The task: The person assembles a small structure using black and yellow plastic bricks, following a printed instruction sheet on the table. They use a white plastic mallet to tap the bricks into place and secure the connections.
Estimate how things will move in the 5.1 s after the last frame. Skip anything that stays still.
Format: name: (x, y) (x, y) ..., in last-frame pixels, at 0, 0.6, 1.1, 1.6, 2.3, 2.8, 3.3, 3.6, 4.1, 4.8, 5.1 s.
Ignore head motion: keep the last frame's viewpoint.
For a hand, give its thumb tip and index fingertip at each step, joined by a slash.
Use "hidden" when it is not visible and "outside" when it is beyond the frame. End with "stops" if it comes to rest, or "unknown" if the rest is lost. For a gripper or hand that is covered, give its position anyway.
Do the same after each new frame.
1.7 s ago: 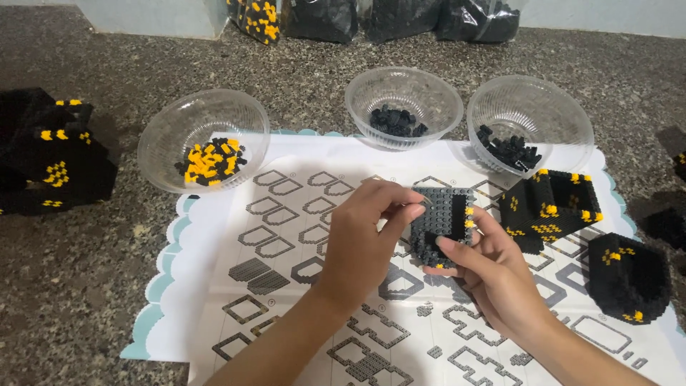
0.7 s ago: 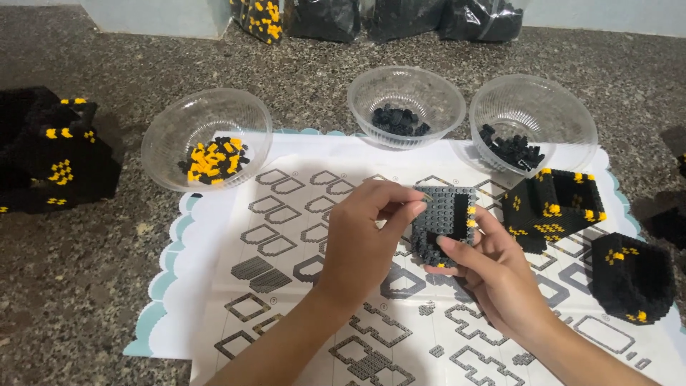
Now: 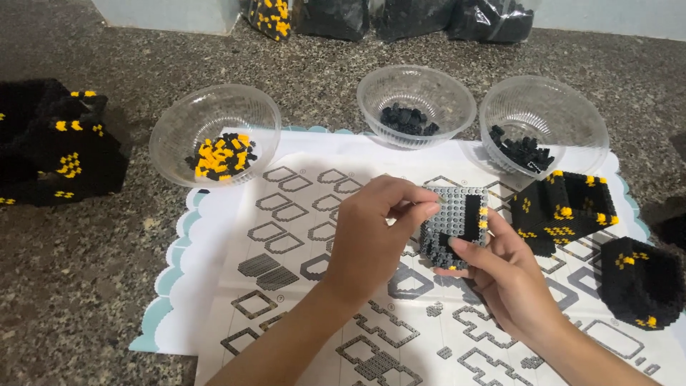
white plastic mallet: hidden hidden hidden hidden (395, 214) (380, 186) (437, 202) (439, 216) (442, 225) stops
left hand: (432, 206)/(435, 201) (431, 205)/(438, 203) (432, 206)/(439, 204) (430, 203)/(436, 201) (386, 216)/(378, 201) (332, 208)/(354, 204) (405, 202)/(395, 231) (408, 209)/(397, 239) (413, 218)/(412, 239) (410, 217)/(412, 233) (414, 214)/(417, 233)
right hand: (456, 245)/(452, 207) (456, 245)/(457, 214) (458, 245)/(457, 213) (457, 244)/(456, 210) (454, 237)/(468, 193) (428, 262)/(447, 200) (444, 248)/(469, 195) (446, 245)/(467, 194) (446, 245)/(463, 193) stops

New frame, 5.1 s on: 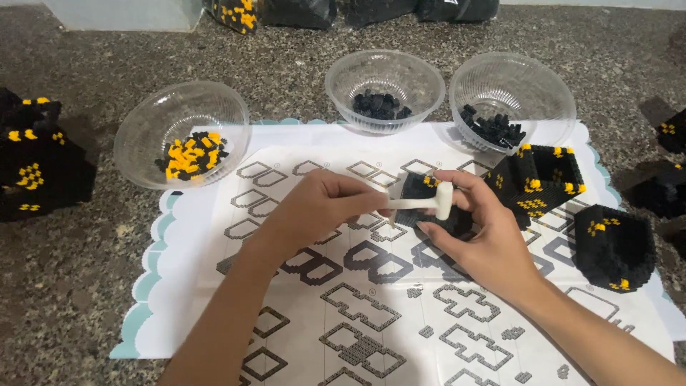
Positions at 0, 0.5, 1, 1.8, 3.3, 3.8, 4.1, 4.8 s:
black and yellow brick structure: (433, 208) (432, 209) (433, 209) (433, 210) (433, 208) (453, 190) (449, 196) (438, 222)
white plastic mallet: (416, 203) (413, 208) (404, 207) (410, 200) (382, 171) (412, 184) stops
left hand: (386, 198)/(391, 217) (382, 202)/(388, 218) (377, 204)/(380, 220) (379, 198)/(387, 213) (365, 171)/(375, 176) (375, 191)/(381, 204) (450, 226)/(450, 200) (423, 207)/(434, 178)
right hand: (422, 228)/(433, 177) (421, 230)/(434, 181) (421, 230)/(430, 180) (421, 230)/(433, 182) (420, 232)/(433, 183) (437, 225)/(476, 182) (444, 230)/(475, 191) (439, 209)/(436, 174)

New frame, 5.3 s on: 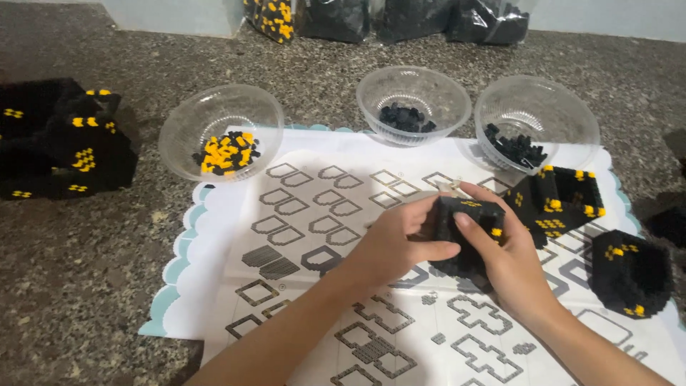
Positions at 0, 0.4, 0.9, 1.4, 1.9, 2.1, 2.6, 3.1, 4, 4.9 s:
black and yellow brick structure: (467, 235) (468, 239) (468, 240) (490, 251) (484, 244) (484, 248) (482, 248) (468, 252) (469, 253) (462, 251)
left hand: (458, 247)/(469, 213) (470, 254)/(453, 208) (476, 248)/(465, 217) (462, 263)/(481, 224) (467, 277)/(480, 219) (476, 274)/(487, 222) (476, 271)/(487, 224) (469, 241)/(470, 228) (468, 232)/(467, 228) (234, 112)/(258, 117)
right hand: (461, 217)/(459, 187) (460, 216)/(457, 204) (453, 217)/(449, 216) (467, 244)/(469, 215) (464, 241)/(468, 203) (462, 242)/(469, 205) (460, 248)/(469, 206) (462, 246)/(464, 193) (474, 226)/(451, 208) (465, 226)/(450, 222)

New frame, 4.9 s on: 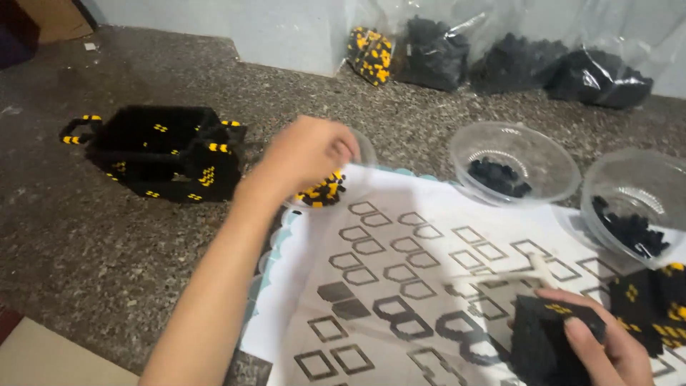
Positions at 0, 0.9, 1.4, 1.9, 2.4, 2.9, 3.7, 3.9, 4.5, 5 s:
black and yellow brick structure: (555, 341) (545, 341) (524, 334) (515, 347) (508, 359) (508, 359) (507, 351) (497, 347) (498, 349) (499, 352)
tiny black brick: hidden hidden hidden hidden (529, 325) (543, 365) (554, 319) (535, 311) (515, 315) (520, 323)
left hand: (336, 154)/(356, 160) (505, 258)/(506, 250) (481, 262)/(485, 245) (519, 314)/(524, 298) (518, 331)/(513, 332) (541, 371)/(518, 352) (527, 339)/(529, 305) (494, 327)/(499, 295) (490, 320)/(498, 303) (486, 319)/(494, 319)
right hand: (561, 312)/(539, 301) (576, 308)/(544, 282) (561, 327)/(535, 291) (545, 342)/(532, 293) (536, 350)/(529, 328) (543, 372)/(545, 356) (557, 335)/(563, 312) (540, 321)/(546, 304) (521, 328)/(524, 301) (527, 335)/(530, 312)

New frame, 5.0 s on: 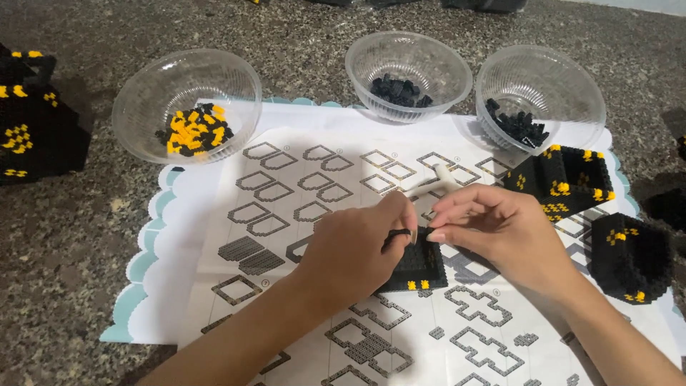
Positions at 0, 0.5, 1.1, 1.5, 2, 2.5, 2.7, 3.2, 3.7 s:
black and yellow brick structure: (411, 261) (412, 262) (412, 262) (412, 262) (412, 262) (412, 262) (412, 261) (394, 261) (386, 259)
tiny black brick: (428, 229) (427, 228) (428, 231) (427, 230) (428, 231) (427, 231) (429, 232) (438, 228) (419, 218)
left hand: (397, 233)/(403, 231) (393, 232)/(404, 236) (388, 234)/(405, 236) (391, 233)/(405, 236) (390, 235)/(404, 238) (393, 233)/(403, 237) (391, 234)/(405, 237) (394, 238)/(412, 254) (425, 229)/(416, 213)
right hand: (434, 239)/(435, 216) (438, 232)/(436, 214) (437, 237)/(433, 217) (437, 238)/(432, 217) (438, 240)/(431, 219) (436, 238)/(432, 228) (438, 240)/(433, 226) (448, 235)/(442, 219) (426, 230)/(442, 198)

